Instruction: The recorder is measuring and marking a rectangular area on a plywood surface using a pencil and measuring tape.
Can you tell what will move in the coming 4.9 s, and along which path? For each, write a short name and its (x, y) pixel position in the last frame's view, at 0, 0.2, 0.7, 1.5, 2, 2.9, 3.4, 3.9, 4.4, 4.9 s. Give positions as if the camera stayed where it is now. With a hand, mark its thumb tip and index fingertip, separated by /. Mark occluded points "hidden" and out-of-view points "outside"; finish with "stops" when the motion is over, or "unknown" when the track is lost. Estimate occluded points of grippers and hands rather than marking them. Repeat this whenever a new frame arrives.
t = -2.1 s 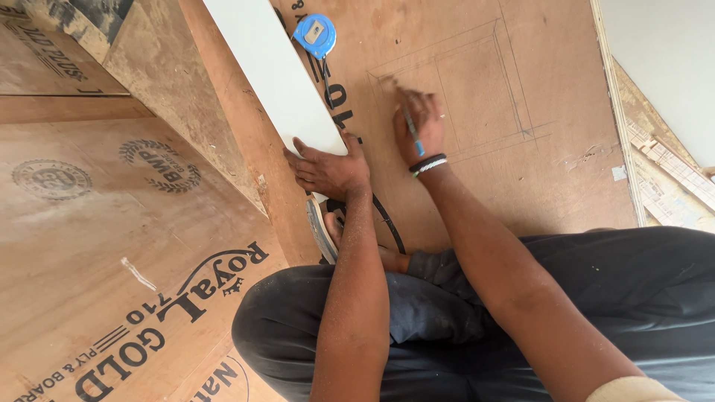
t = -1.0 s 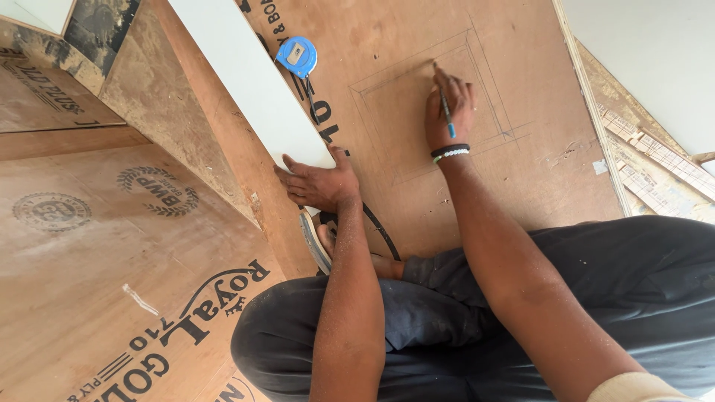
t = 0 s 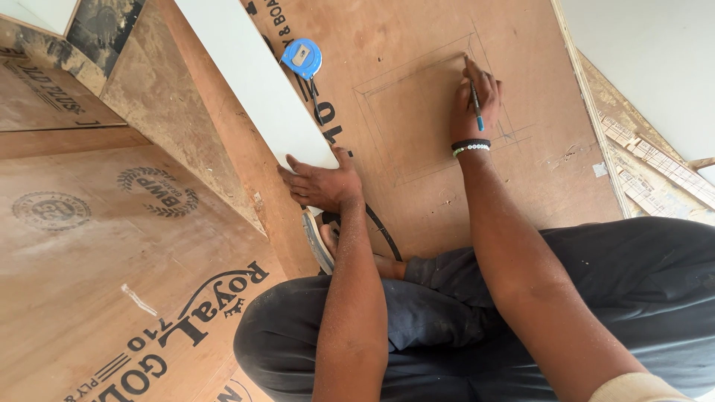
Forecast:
dark pencil with blue end: (474, 94) (474, 94) (462, 103) (506, 78) (564, 57) (548, 78) (553, 79) (550, 83) (546, 86) (542, 87)
left hand: (334, 148)/(283, 158) (334, 148)/(283, 158) (333, 147)/(283, 158) (333, 145)/(282, 154) (334, 139)/(283, 150) (334, 136)/(284, 142) stops
right hand: (466, 83)/(463, 63) (466, 81)/(464, 60) (446, 89)/(441, 72) (469, 57)/(473, 58) (510, 64)/(509, 63) (509, 74)/(509, 75) (514, 71)/(515, 75) (512, 76)/(514, 74) (510, 80)/(511, 79) (510, 82)/(505, 80)

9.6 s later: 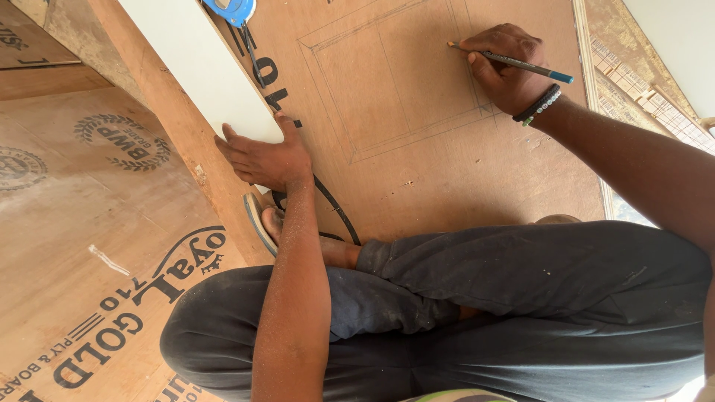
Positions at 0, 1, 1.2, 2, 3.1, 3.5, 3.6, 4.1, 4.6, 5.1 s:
dark pencil with blue end: (511, 61) (516, 61) (518, 61) (522, 60) (385, 79) (387, 113) (385, 115) (375, 120) (376, 125) (378, 126)
right hand: (473, 53)/(470, 50) (477, 54)/(474, 55) (477, 53)/(473, 56) (482, 54)/(476, 60) (353, 75)/(348, 75) (360, 100)/(355, 95) (360, 101)/(355, 94) (355, 105)/(351, 97) (356, 109)/(352, 101) (358, 110)/(355, 102)

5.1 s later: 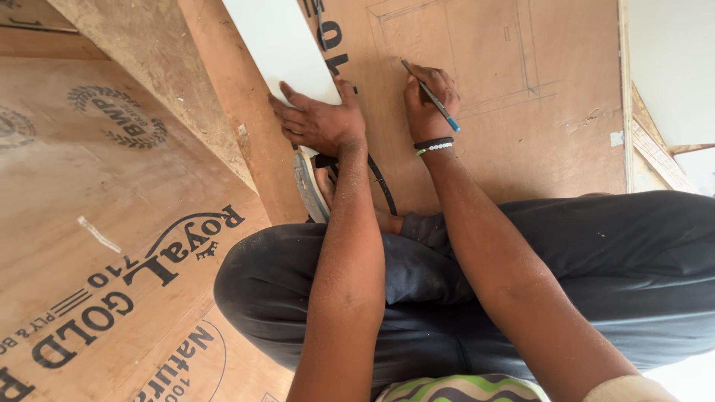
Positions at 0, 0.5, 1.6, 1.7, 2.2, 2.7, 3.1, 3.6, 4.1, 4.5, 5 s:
right hand: (414, 78)/(413, 69) (414, 79)/(413, 70) (417, 82)/(414, 74) (417, 82)/(414, 75) (418, 88)/(414, 81) (417, 89)/(413, 82) (416, 90)/(412, 84) (415, 89)/(410, 83) (412, 85)/(410, 77) (409, 83)/(409, 72) (406, 82)/(407, 70)

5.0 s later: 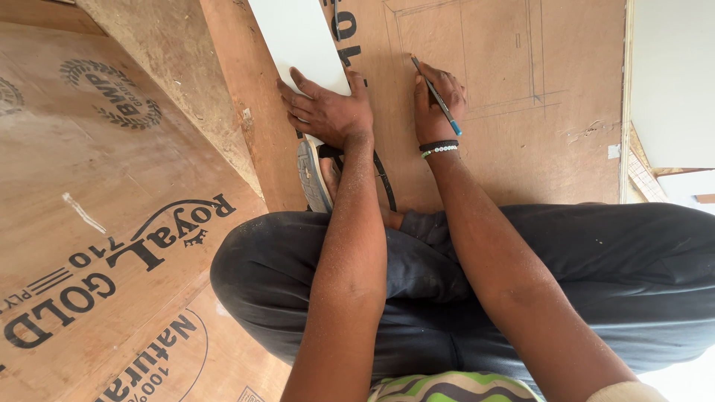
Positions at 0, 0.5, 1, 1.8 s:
dark pencil with blue end: (436, 95) (439, 93) (562, 81) (480, 98)
right hand: (420, 78)/(423, 66) (425, 76)/(427, 64) (561, 59)/(568, 34) (464, 87)/(461, 79)

